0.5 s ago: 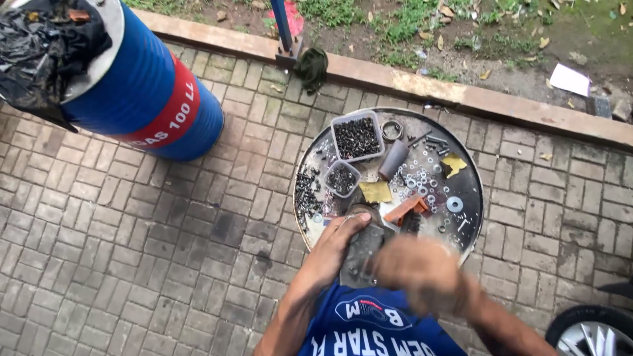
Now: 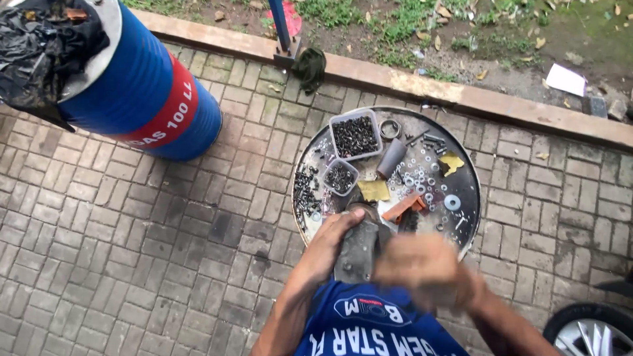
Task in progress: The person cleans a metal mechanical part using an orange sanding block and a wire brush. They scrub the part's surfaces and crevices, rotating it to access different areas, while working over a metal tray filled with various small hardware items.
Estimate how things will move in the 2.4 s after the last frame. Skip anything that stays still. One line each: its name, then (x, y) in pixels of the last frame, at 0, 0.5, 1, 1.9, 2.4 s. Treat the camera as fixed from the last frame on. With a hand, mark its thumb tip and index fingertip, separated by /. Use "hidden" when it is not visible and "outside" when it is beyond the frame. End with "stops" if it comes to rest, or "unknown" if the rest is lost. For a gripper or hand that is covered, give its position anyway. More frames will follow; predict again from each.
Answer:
small dark-handled wire brush: (415, 282) (414, 282) (412, 289) (404, 239) (405, 239)
right hand: (386, 271)/(372, 275) (395, 275)/(374, 275) (398, 285)/(379, 285) (402, 244)/(383, 242) (396, 243)/(384, 244)

